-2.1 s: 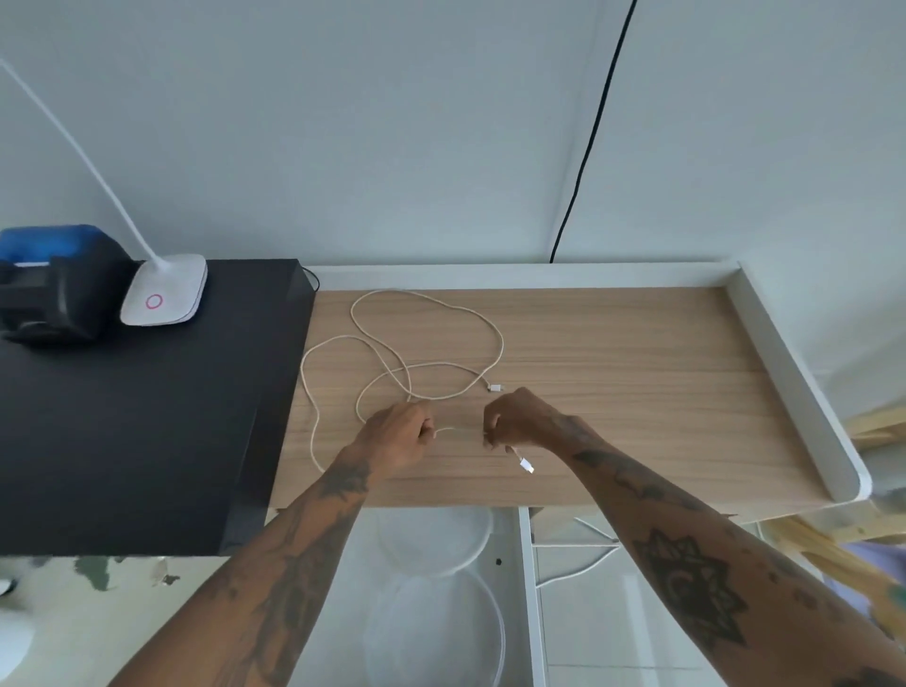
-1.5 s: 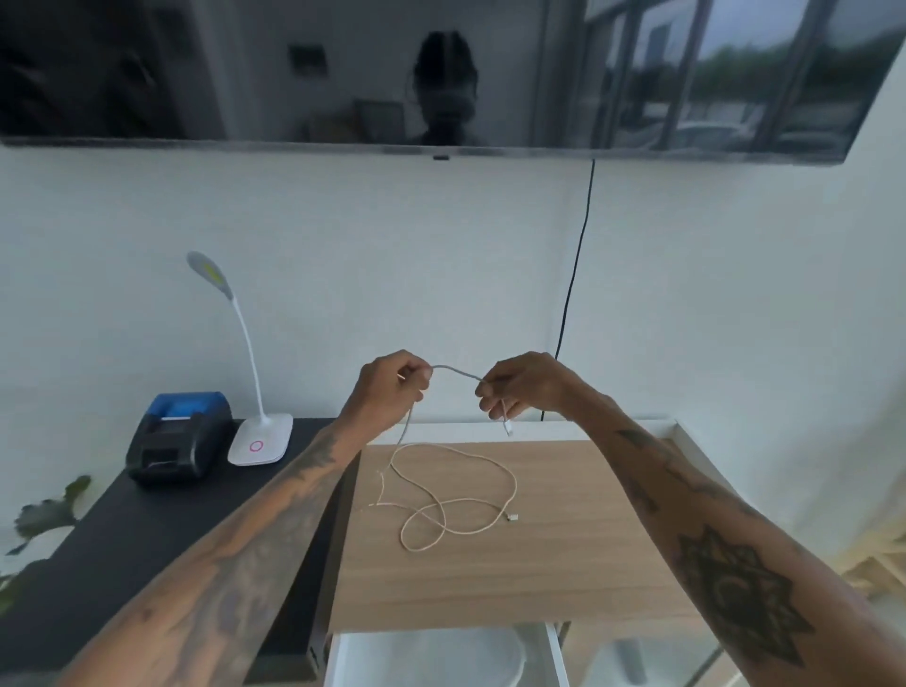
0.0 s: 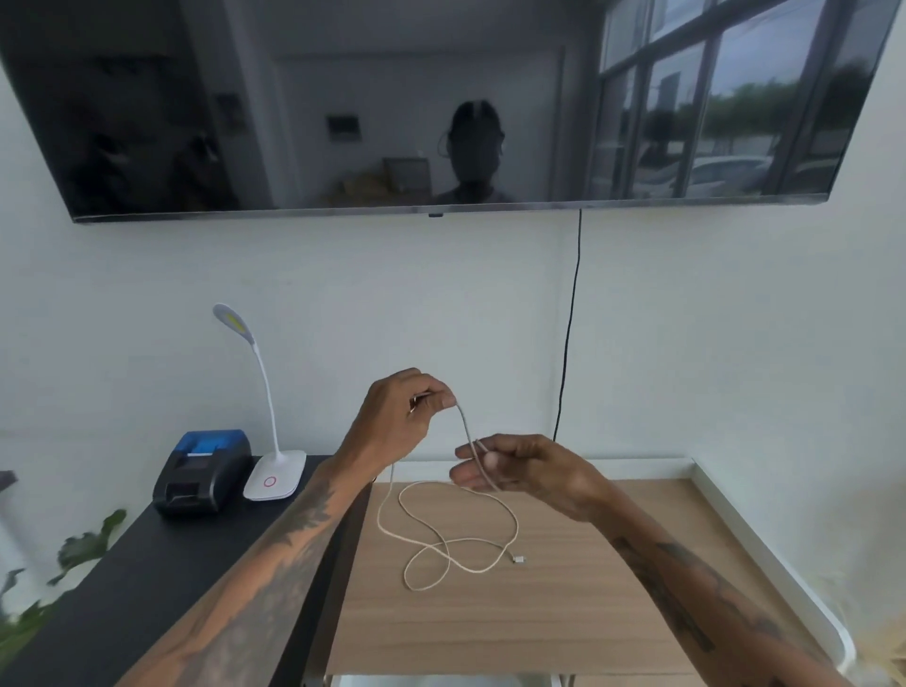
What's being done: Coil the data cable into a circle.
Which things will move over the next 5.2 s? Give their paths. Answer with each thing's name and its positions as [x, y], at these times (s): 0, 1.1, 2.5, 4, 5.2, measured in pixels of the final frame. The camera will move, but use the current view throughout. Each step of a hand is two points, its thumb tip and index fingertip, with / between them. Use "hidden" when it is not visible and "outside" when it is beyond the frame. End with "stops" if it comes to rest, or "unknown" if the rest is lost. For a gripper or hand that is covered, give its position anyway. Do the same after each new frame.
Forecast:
white data cable: [442, 531] [464, 519] [472, 523] [568, 379] [530, 413]
left hand: [445, 396]/[450, 401] [486, 419]/[497, 419] [497, 454]/[501, 458] [529, 455]/[537, 467] [510, 449]/[515, 462]
right hand: [481, 457]/[458, 454] [520, 449]/[490, 446] [522, 464]/[510, 479] [581, 366]/[551, 342] [529, 409]/[508, 411]

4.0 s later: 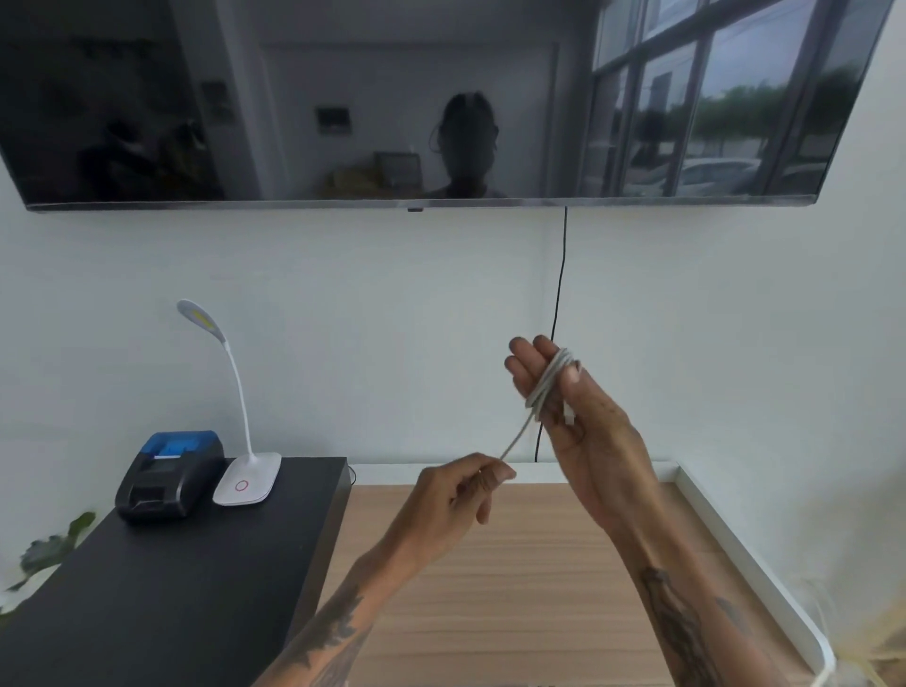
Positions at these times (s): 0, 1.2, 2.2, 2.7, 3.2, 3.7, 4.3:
white data cable: [546, 385] [508, 420] [514, 378] [526, 464] [490, 441] [540, 419] [506, 502]
left hand: [504, 466]/[513, 477] [485, 459]/[490, 472] [476, 421]/[477, 435] [485, 433]/[485, 469] [482, 433]/[482, 467] [489, 429]/[485, 470] [464, 419]/[450, 462]
right hand: [558, 373]/[528, 347] [506, 417]/[485, 417] [512, 373]/[506, 394] [527, 427]/[509, 455] [484, 416]/[491, 452] [562, 390]/[528, 385] [502, 443]/[503, 506]

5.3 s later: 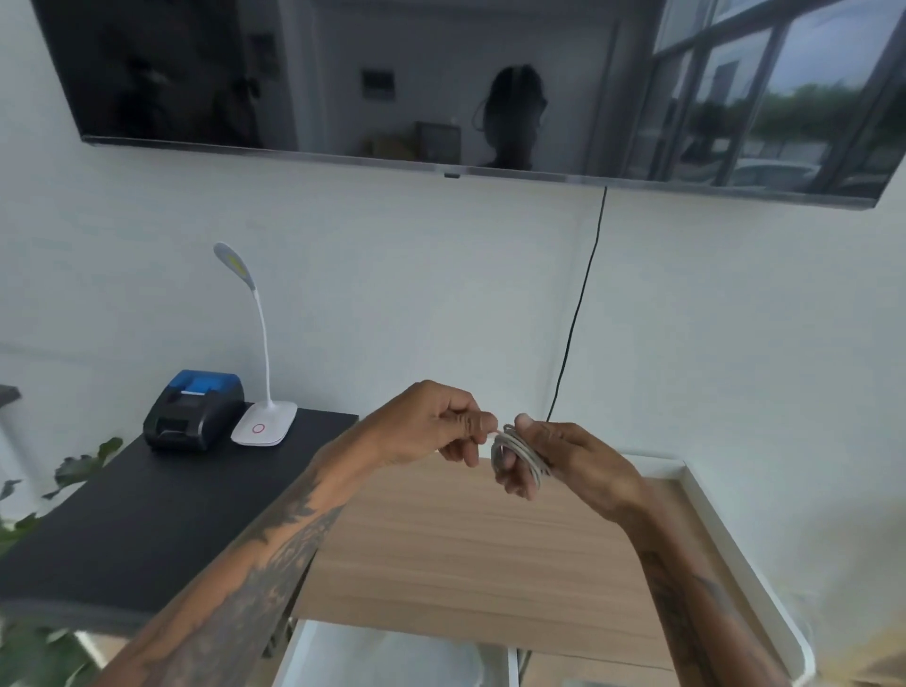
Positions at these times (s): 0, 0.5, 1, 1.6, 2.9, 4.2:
white data cable: [518, 458] [525, 448] [534, 451] [510, 443] [495, 443] [458, 430]
left hand: [498, 420]/[483, 441] [496, 412]/[512, 461] [502, 421]/[505, 449] [485, 431]/[485, 436] [476, 414]/[487, 408] [458, 462]/[455, 419]
right hand: [517, 409]/[503, 466] [531, 404]/[503, 449] [529, 420]/[490, 441] [501, 431]/[481, 446] [498, 429]/[492, 445] [477, 434]/[468, 455]

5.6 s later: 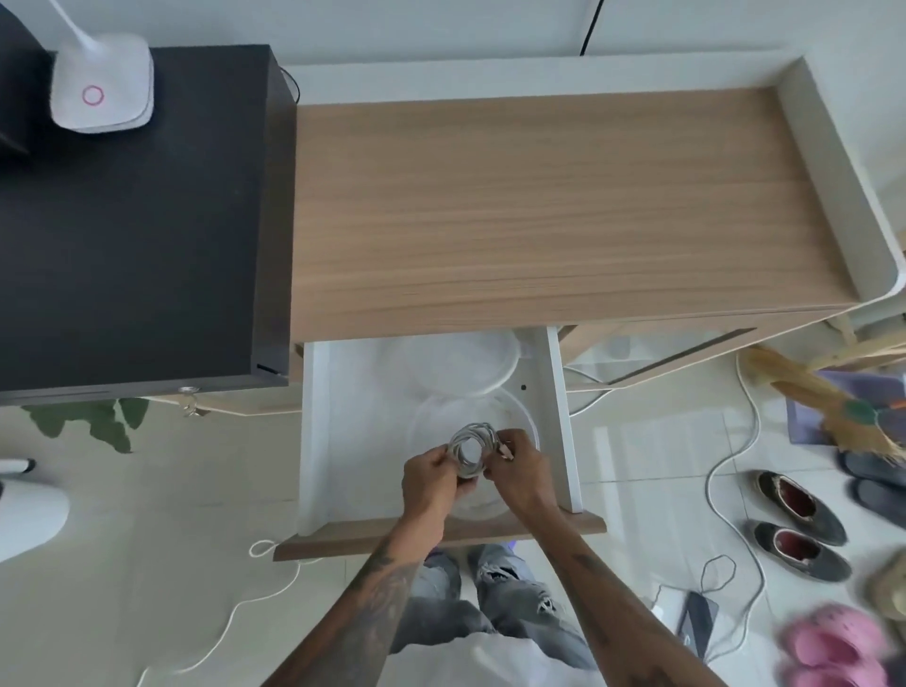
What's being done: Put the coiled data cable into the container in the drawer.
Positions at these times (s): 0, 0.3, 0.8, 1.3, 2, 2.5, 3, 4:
white data cable: [474, 449] [470, 410] [448, 385] stops
round translucent lid: [456, 361] [456, 361] [444, 359] [460, 377] [457, 403] stops
round clear plastic container: [473, 450] [473, 450] [476, 451] [463, 425] [458, 411] stops
left hand: [460, 465]/[471, 454] [459, 445]/[464, 435] [447, 449]/[436, 430] [405, 428]/[401, 421] [413, 411]/[391, 399] [411, 408]/[385, 369] [414, 408]/[398, 366] [385, 456]/[406, 403]
right hand: [495, 453]/[495, 440] [500, 440]/[495, 410] [498, 358]/[518, 350] [519, 391]/[522, 374] [510, 395]/[521, 380] [514, 391]/[524, 376] [516, 390]/[527, 396] [465, 390]/[475, 334]

